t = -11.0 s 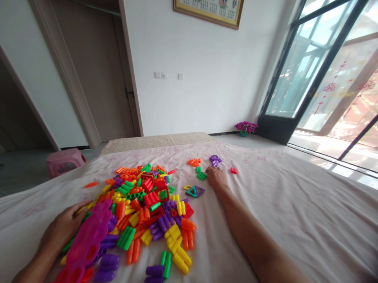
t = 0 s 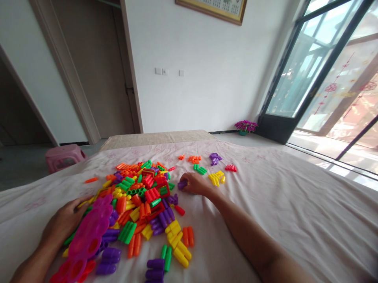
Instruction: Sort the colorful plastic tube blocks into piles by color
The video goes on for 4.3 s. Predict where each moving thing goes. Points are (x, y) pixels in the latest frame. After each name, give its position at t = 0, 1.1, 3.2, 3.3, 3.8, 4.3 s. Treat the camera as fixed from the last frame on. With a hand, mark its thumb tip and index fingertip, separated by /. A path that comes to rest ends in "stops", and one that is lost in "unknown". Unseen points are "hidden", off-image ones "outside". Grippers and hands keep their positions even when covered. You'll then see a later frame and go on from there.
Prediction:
purple tube block: (182, 185) (181, 184) hidden (225, 157) stops
right hand: (184, 190)/(181, 183) (182, 189)/(180, 183) (216, 162)/(217, 156) (210, 162)/(210, 156) (175, 192)/(171, 187) (179, 202)/(173, 200)

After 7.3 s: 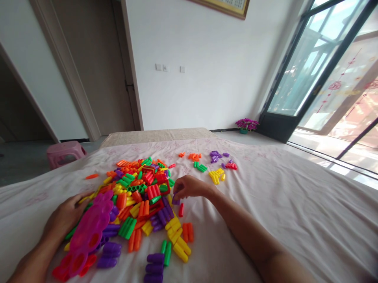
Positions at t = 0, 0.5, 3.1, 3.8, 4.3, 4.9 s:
purple tube block: (176, 200) (215, 160) (218, 161) stops
green double tube block: (171, 182) (171, 182) (193, 170) hidden hidden hidden
right hand: (176, 199)/(175, 195) (213, 157)/(214, 155) (195, 173)/(192, 171) (186, 178)/(183, 177) (185, 177)/(182, 177) (187, 173)/(185, 174)

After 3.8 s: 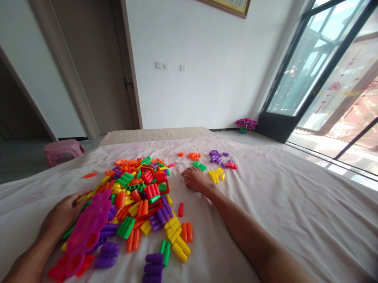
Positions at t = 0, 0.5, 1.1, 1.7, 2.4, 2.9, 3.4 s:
red square frame tile: (162, 186) (162, 186) (162, 186) (162, 186) (164, 186) (187, 189) hidden
red triple tube block: (152, 191) (152, 191) (152, 191) (152, 191) (152, 191) (152, 191) (164, 191)
right hand: (185, 178)/(182, 176) (185, 177)/(182, 177) (187, 173)/(185, 173) (172, 187)/(168, 180) (172, 184)/(169, 179) (193, 181)/(189, 182) (167, 191)/(167, 187)

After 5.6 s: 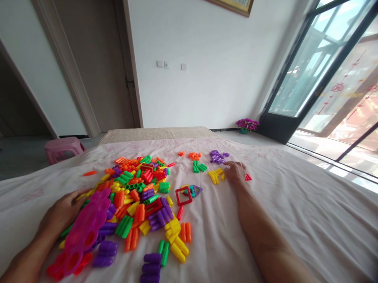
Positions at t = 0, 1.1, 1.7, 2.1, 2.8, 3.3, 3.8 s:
green single tube block: hidden hidden (213, 173) (208, 186) (179, 199) (162, 208) (158, 212)
red single tube block: hidden hidden (220, 179) (214, 185) (186, 201) hidden hidden
right hand: (228, 168)/(224, 165) (168, 177)/(164, 173) (220, 173)/(218, 170) (213, 184)/(212, 184) (188, 198)/(185, 198) (216, 177)/(214, 178) (232, 184)/(226, 178)

